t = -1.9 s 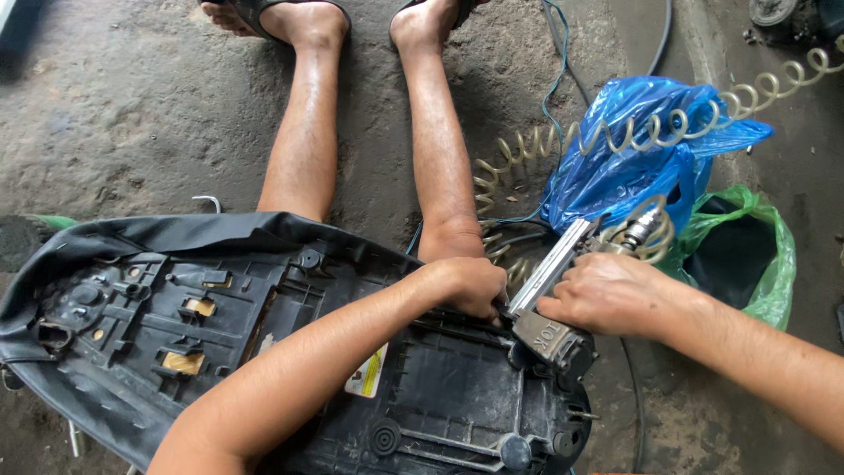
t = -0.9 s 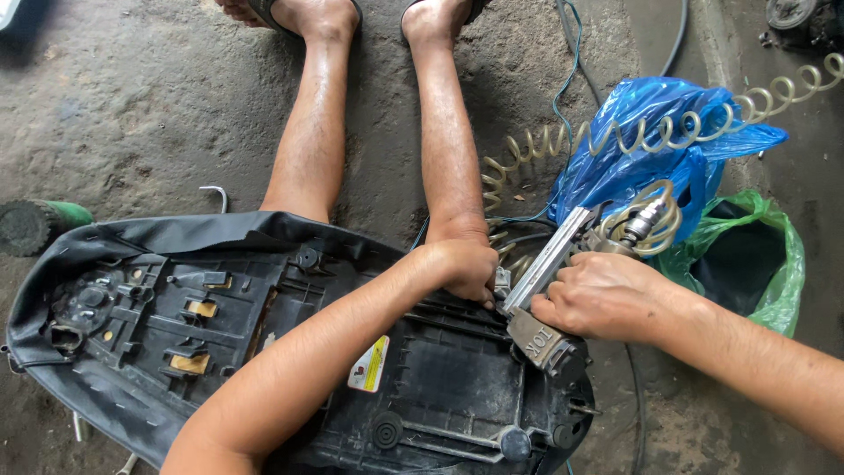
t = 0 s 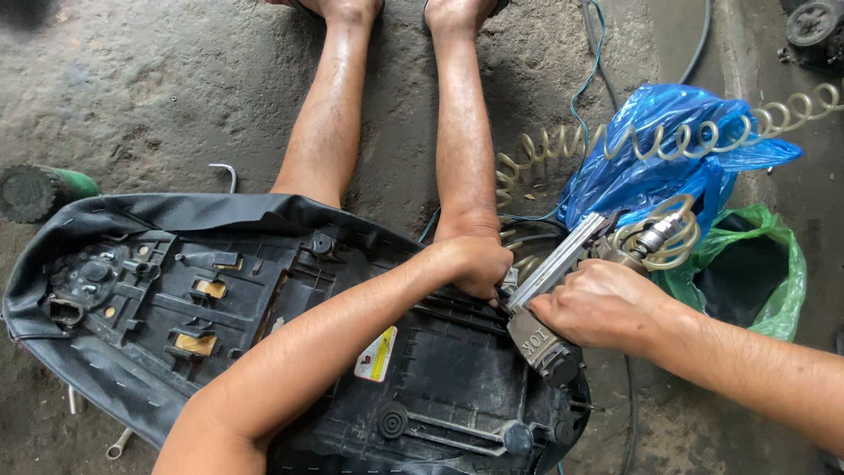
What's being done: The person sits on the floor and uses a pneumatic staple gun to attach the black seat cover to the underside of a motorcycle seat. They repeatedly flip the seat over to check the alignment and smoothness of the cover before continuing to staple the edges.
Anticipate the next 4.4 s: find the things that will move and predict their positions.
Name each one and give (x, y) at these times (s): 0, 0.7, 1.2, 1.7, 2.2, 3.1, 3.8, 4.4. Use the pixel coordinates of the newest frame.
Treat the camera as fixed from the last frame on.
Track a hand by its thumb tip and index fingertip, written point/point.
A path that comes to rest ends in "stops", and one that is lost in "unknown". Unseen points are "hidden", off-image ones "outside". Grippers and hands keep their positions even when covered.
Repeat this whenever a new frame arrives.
black motorcycle seat: (301, 340) (309, 340) (302, 330) (305, 334) (305, 335) (305, 338) (305, 331) (320, 332)
pneumatic staple gun: (564, 296) (574, 298) (576, 293) (577, 291) (561, 281) (548, 284) (607, 294) (548, 275)
left hand: (496, 301)/(492, 291) (500, 303)/(492, 283) (495, 298)/(482, 280) (493, 292)/(483, 281) (485, 294)/(483, 282) (482, 300)/(487, 282) (483, 294)/(469, 260) (490, 299)/(483, 276)
right hand: (548, 302)/(559, 306) (577, 309)/(551, 304) (572, 299)/(555, 298) (570, 300)/(557, 299) (552, 284)/(541, 289) (530, 293)/(529, 294) (617, 305)/(581, 295) (543, 281)/(526, 284)

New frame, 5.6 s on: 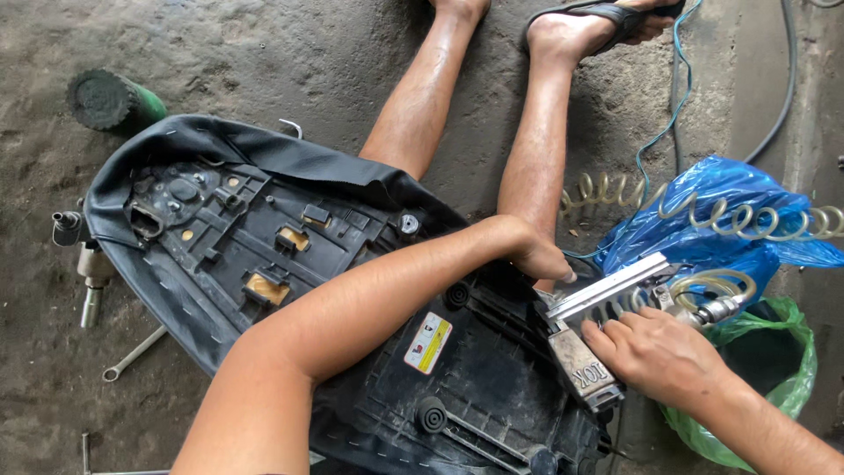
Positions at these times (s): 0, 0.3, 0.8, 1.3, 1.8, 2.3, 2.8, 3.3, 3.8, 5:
black motorcycle seat: (353, 306) (350, 304) (349, 312) (352, 311) (353, 313) (365, 315) (396, 313) (476, 348) (478, 372) (509, 386)
pneumatic staple gun: (613, 325) (596, 312) (599, 310) (601, 314) (679, 361) (636, 389) (598, 422) outside stops
left hand: (574, 277)/(551, 276) (564, 290)/(546, 305) (562, 278)/(543, 295) (562, 275)/(534, 285) (545, 270)/(534, 278) (542, 306)/(532, 287) (622, 344)/(571, 319) (663, 392)/(605, 370) (646, 414)/(617, 400) (659, 442)/(630, 430)
right hand: (610, 336)/(592, 327) (600, 327)/(592, 328) (584, 316)/(588, 325) (590, 320)/(575, 317) (692, 384)/(676, 334) (626, 410)/(645, 390) (565, 409)/(588, 394) (669, 390)/(635, 398) (672, 416)/(649, 406) (656, 441)/(657, 443)

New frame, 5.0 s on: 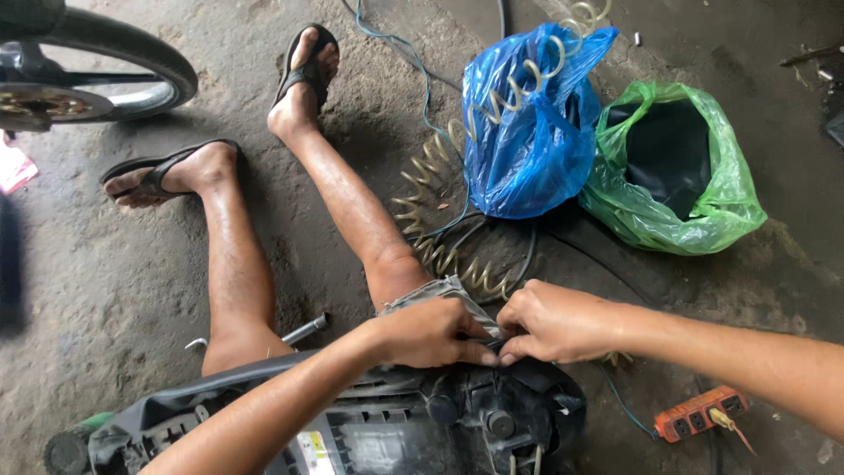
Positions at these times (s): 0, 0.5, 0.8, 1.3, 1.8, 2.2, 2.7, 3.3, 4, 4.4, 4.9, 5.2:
black motorcycle seat: (336, 429) (331, 421) (324, 417) (348, 410) (330, 420) (312, 425) (307, 426) (289, 425) (287, 426) (290, 425) stops
pneumatic staple gun: (587, 352) (587, 352) (587, 352) (587, 352) (572, 312) (605, 308) (604, 327) (581, 323) (570, 326) (571, 327) (568, 330) (564, 330)
left hand: (496, 356)/(494, 356) (500, 333)/(490, 341) (500, 335)/(488, 335) (496, 345)/(486, 344) (489, 344)/(486, 337) (494, 343)/(479, 336) (496, 341)/(506, 328) (497, 340)/(504, 328) (492, 336)/(495, 324) (494, 333)/(493, 318) (494, 335)/(498, 325) (489, 335)/(490, 323)
right hand: (501, 354)/(509, 352) (500, 335)/(504, 331) (496, 333)/(502, 327) (507, 357)/(484, 300) (571, 333)/(569, 302) (630, 325)/(595, 290) (620, 319)/(598, 332) (579, 338)/(578, 340) (568, 333)/(562, 336) (577, 347)/(564, 341) (562, 334)/(557, 338) (557, 331)/(560, 338)

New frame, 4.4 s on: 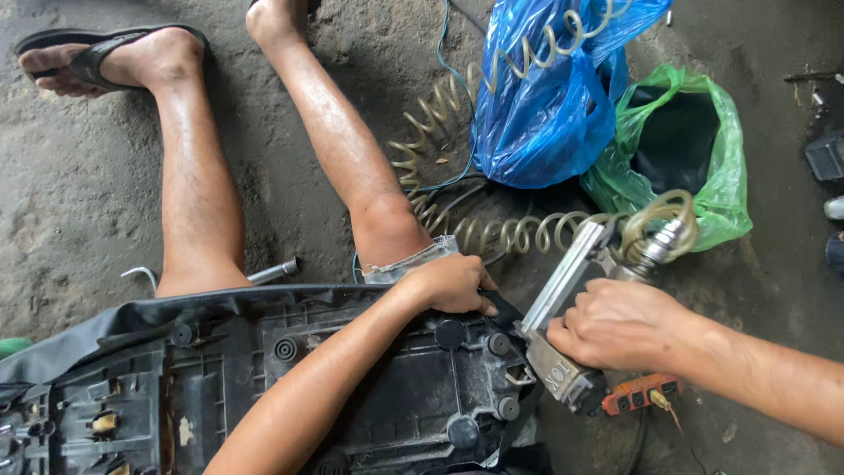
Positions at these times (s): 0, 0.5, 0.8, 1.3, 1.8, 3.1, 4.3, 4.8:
pneumatic staple gun: (580, 314) (575, 316) (573, 315) (575, 315) (579, 299) (559, 300) (557, 274) (545, 276)
left hand: (499, 311)/(495, 293) (498, 312)/(498, 301) (494, 312)/(492, 298) (496, 310)/(494, 297) (501, 311)/(499, 296) (491, 309)/(480, 303) (486, 289)/(484, 294) (478, 295)/(482, 296)
right hand: (581, 334)/(567, 326) (565, 318)/(557, 321) (561, 315)/(561, 322) (579, 317)/(561, 316) (595, 296)/(556, 298) (550, 293)/(538, 302) (558, 268)/(542, 279) (542, 273)/(531, 283)

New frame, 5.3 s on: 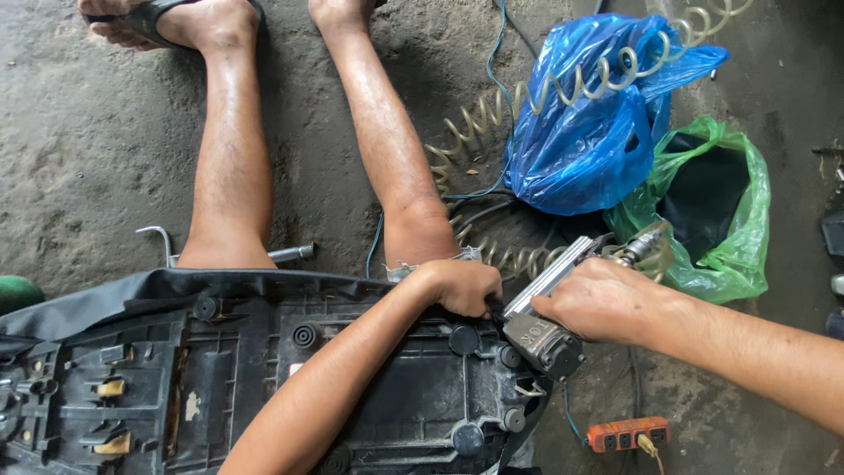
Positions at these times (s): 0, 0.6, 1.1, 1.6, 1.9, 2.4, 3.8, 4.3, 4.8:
black motorcycle seat: (270, 376) (272, 375) (271, 373) (267, 374) (267, 373) (262, 379) (252, 383) (257, 378) (259, 376)
pneumatic staple gun: (562, 307) (566, 304) (581, 297) (549, 277) (542, 272) (538, 274) (523, 276) (582, 287) (581, 300)
left hand: (493, 320)/(496, 315) (495, 313)/(494, 308) (470, 308)/(471, 302) (480, 311)/(475, 299) (478, 311)/(479, 302) (502, 237)/(475, 281) (510, 260)/(479, 261) (489, 227)/(473, 230) (464, 267)/(477, 269)
right hand: (559, 298)/(546, 305) (574, 306)/(548, 304) (597, 292)/(564, 295) (545, 276)/(540, 286) (537, 276)/(535, 283) (523, 276)/(526, 280) (512, 274)/(503, 277) (614, 283)/(552, 270) (603, 288)/(550, 280)

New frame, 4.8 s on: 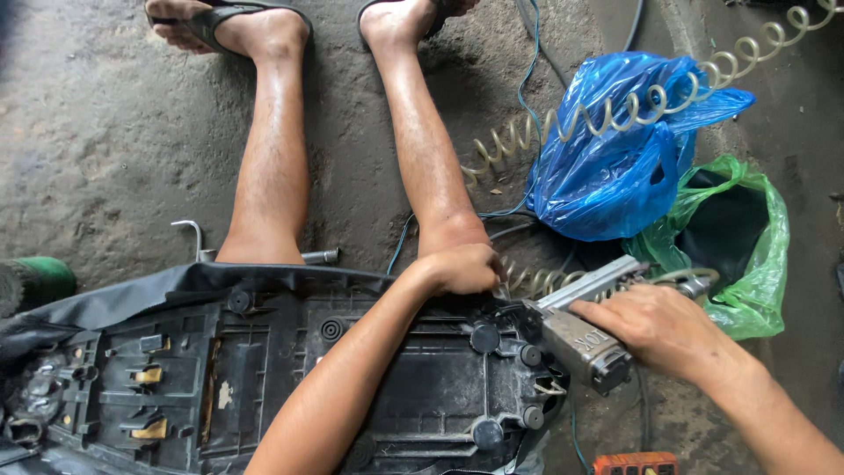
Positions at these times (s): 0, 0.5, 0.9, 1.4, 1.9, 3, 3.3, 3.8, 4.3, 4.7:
black motorcycle seat: (283, 373) (301, 358) (316, 369) (354, 391) (333, 423) (348, 331) (360, 349) (341, 340) (365, 351) (384, 342)
pneumatic staple gun: (604, 323) (617, 374) (567, 391) (564, 392) (576, 419) stops
left hand: (488, 283)/(500, 286) (494, 292)/(479, 285) (497, 248)/(498, 239) (405, 436)/(400, 405) outside (612, 331)/(599, 286) (620, 338)/(605, 305) (604, 332)/(583, 310) (621, 394)/(607, 334) (613, 331)/(595, 314)
right hand: (626, 313)/(575, 301) (628, 397)/(626, 353) (561, 392)/(582, 373) (553, 377)/(568, 354) (553, 414)/(553, 378) (731, 303)/(646, 268) (653, 338)/(640, 308) (625, 295)/(600, 314) (690, 292)/(608, 266) (665, 400)/(635, 377)

